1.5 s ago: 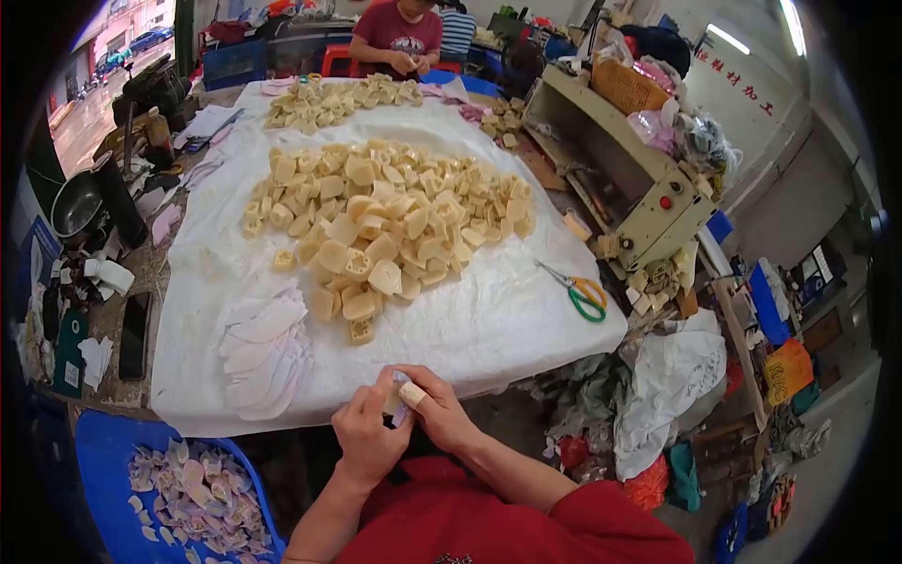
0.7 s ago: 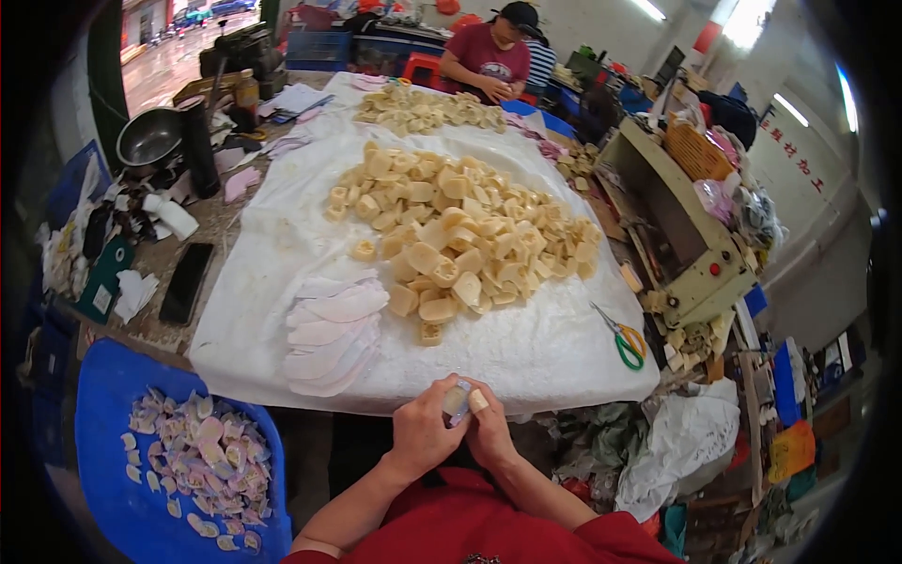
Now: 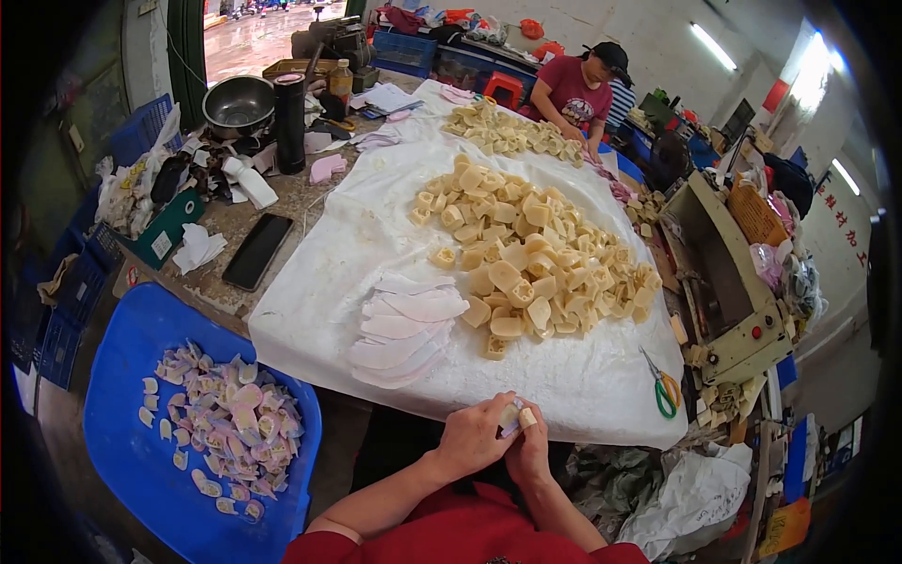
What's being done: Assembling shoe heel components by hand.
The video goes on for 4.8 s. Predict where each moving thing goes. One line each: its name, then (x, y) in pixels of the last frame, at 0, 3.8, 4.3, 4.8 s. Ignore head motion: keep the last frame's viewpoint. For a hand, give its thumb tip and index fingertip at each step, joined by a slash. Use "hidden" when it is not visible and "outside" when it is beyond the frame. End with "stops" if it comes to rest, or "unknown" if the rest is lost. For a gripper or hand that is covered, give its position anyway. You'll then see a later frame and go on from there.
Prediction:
heel block wrapped in lilac cover: (510, 419) (539, 390) stops
right hand: (523, 410)/(510, 396) (550, 388)/(544, 374) stops

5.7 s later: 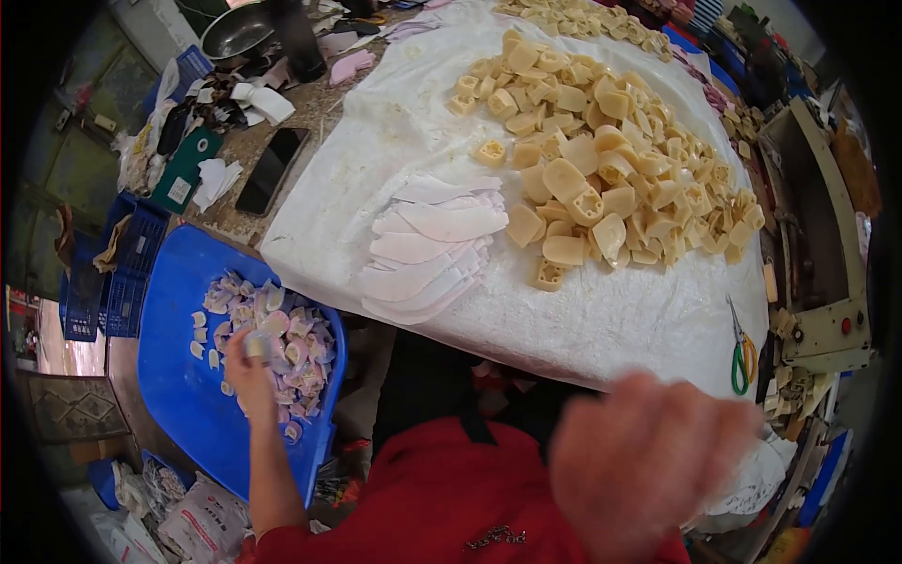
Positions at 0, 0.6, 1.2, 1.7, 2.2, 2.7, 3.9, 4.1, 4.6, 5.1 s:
curved white and lilac cover strip: (451, 221) (451, 221) (451, 221) (521, 290) (538, 315) (532, 315) (543, 326) (556, 325) (555, 341) (558, 349)
beige plastic heel block: hidden hidden hidden hidden hidden (629, 303) (570, 359) (576, 352) (561, 343) (566, 358)
left hand: (255, 348)/(249, 334) (436, 281)/(448, 241) (463, 283)/(482, 247) (523, 322)/(547, 297) (525, 316)/(543, 293) (513, 307)/(538, 296) (542, 338)/(567, 329) (541, 336)/(561, 321) (545, 347)/(552, 327) (555, 357)/(556, 347)
right hand: (578, 467)/(562, 458) (525, 191)/(496, 172) (511, 192)/(482, 177) (564, 314)/(566, 294) (611, 269)/(602, 226) (620, 312)/(643, 283) (573, 355)/(593, 351) (577, 354)/(596, 347) (572, 364)/(574, 349) (561, 376)/(569, 358)

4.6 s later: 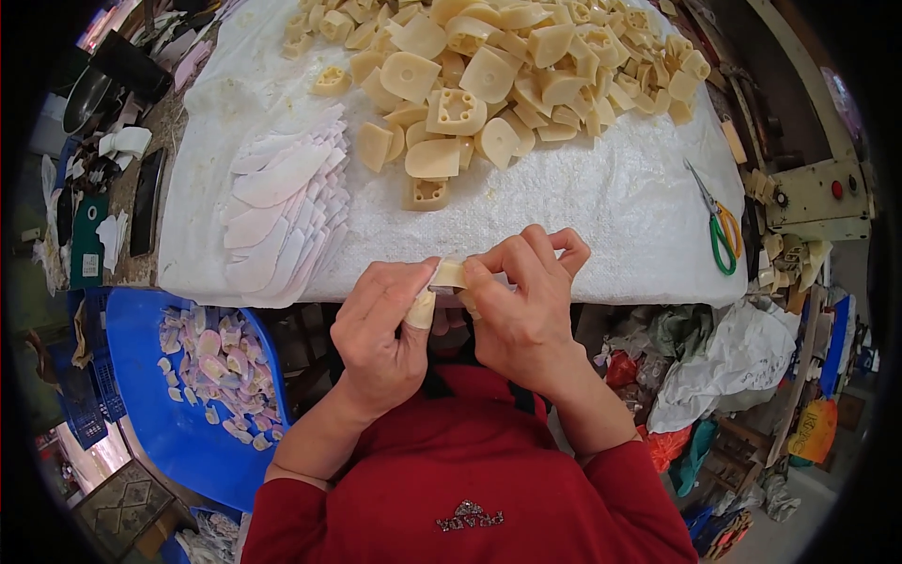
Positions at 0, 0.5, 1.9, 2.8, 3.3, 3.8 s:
curved white and lilac cover strip: (431, 279) (443, 285) (447, 306) (471, 304) (467, 288) (460, 299)
beige plastic heel block: (450, 275) (465, 290) (466, 291) (464, 298) (469, 286) (470, 295)
left hand: (425, 288)/(429, 260) (448, 294)/(446, 281) (458, 313)/(457, 311) (456, 303)/(439, 293) (465, 294)/(455, 283) (460, 310)/(458, 305)
right hand: (478, 294)/(468, 278) (471, 311)/(469, 289) (496, 292)/(469, 280) (482, 268)/(462, 249) (474, 290)/(473, 279) (485, 303)/(471, 262)

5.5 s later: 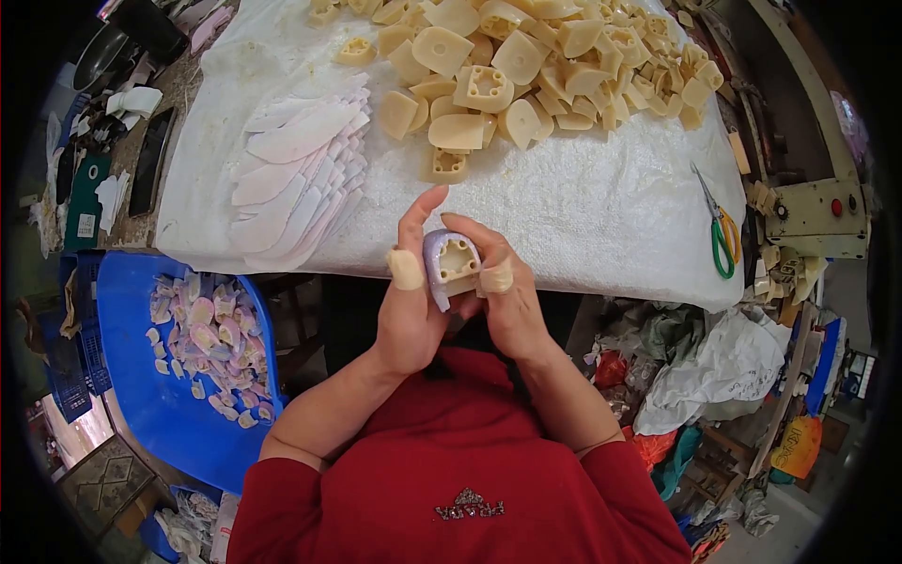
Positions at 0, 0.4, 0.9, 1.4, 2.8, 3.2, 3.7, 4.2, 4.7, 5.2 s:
curved white and lilac cover strip: (437, 250) (457, 253) (460, 300) (482, 302) hidden hidden hidden hidden hidden hidden
beige plastic heel block: (455, 262) (458, 264) (468, 284) (478, 283) hidden hidden hidden hidden hidden hidden
curved white and pink cover strip: (302, 133) (302, 133) (302, 133) (302, 133) (302, 133) (377, 214) (433, 220) (436, 228) (414, 232) (413, 241)
beige plastic heel block: (523, 123) (523, 123) (523, 123) (523, 123) (523, 123) (523, 123) (548, 160) (542, 180) (472, 267) (464, 261)
left hand: (406, 250)/(445, 197) (486, 301)/(435, 197) (449, 300)/(472, 244) (490, 295)/(466, 255) (197, 311)/(173, 301) (358, 218)/(403, 192) (411, 217)/(449, 202) (411, 224)/(448, 210) (424, 246)/(463, 222) (425, 257)/(459, 231)
right hand: (486, 254)/(450, 223) (457, 272)/(465, 242) (482, 253)/(482, 260) (504, 248)/(476, 249) (390, 135)/(354, 113) (467, 205)/(449, 180) (552, 174)/(561, 163) (547, 195)/(553, 177) (488, 275)/(496, 259) (483, 266)/(482, 243)

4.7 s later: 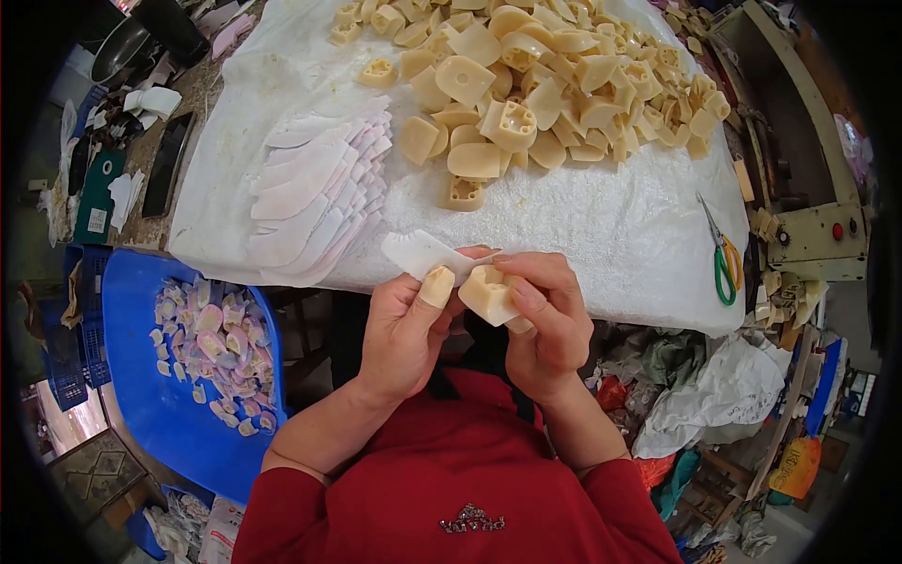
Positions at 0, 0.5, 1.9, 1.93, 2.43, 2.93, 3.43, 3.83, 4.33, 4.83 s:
curved white and pink cover strip: (431, 257) (429, 264) (480, 307) (481, 313) (452, 292) (515, 305) (488, 298) (501, 330) (488, 300) (492, 301)
beige plastic heel block: (488, 293) (479, 287) (490, 311) (488, 316) (456, 271) (499, 323) (495, 296) (493, 317) (489, 294) (497, 295)
left hand: (441, 271)/(478, 249) (441, 282)/(474, 257) (488, 309)/(478, 297) (490, 310)/(477, 299) (439, 293)/(447, 286) (477, 336)/(483, 333) (470, 313)/(477, 311) (473, 326)/(472, 332) (487, 304)/(477, 285) (497, 305)/(483, 288)
right hand: (501, 301)/(511, 286) (496, 291)/(497, 271) (499, 321)/(491, 306) (498, 323)/(489, 309) (495, 319)/(497, 288) (558, 304)/(527, 292) (527, 290)/(493, 282) (499, 314)/(490, 282) (503, 299)/(493, 283) (495, 296)/(505, 289)

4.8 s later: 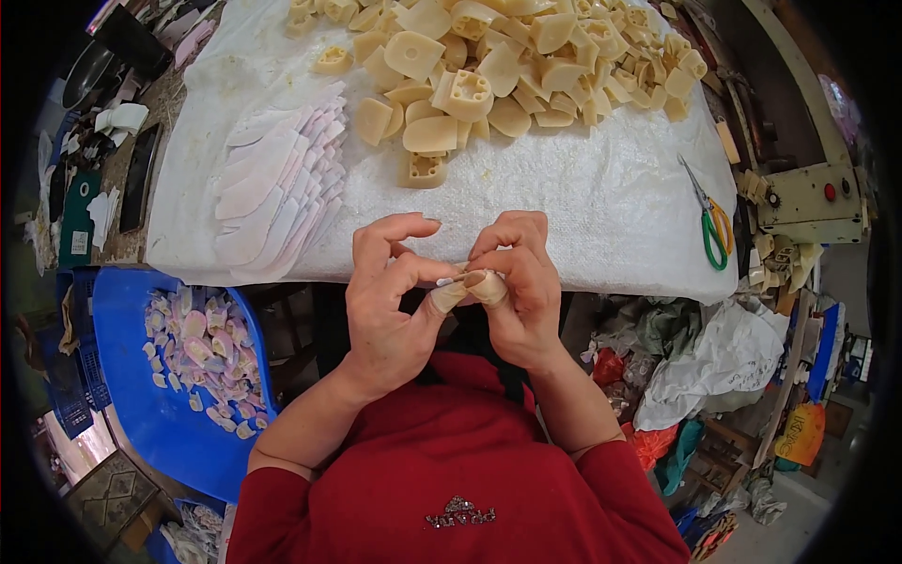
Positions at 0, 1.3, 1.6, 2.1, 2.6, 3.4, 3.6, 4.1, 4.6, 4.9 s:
curved white and pink cover strip: (459, 279) (462, 334) (427, 248) (425, 248) (462, 257) (461, 257) (454, 249) (441, 242) (211, 288) hidden
beige plastic heel block: (464, 272) (466, 317) (440, 277) (438, 267) (455, 270) (455, 283) (452, 278) (437, 271) (214, 305) hidden
left hand: (466, 283)/(450, 266) (441, 301)/(449, 225) (427, 272)/(423, 214) (370, 234)/(425, 193) (481, 307)/(448, 222) (478, 286)/(451, 249) (479, 279)/(448, 247) (465, 267)/(425, 245) (235, 299)/(200, 283) (173, 313)/(143, 302)
right hand: (462, 273)/(473, 266) (447, 286)/(443, 287) (464, 301)/(426, 250) (454, 271)/(427, 239) (468, 275)/(467, 240) (482, 254)/(455, 248) (464, 252)/(447, 240) (453, 250)/(445, 218) (376, 175)/(361, 141) (321, 169)/(286, 150)

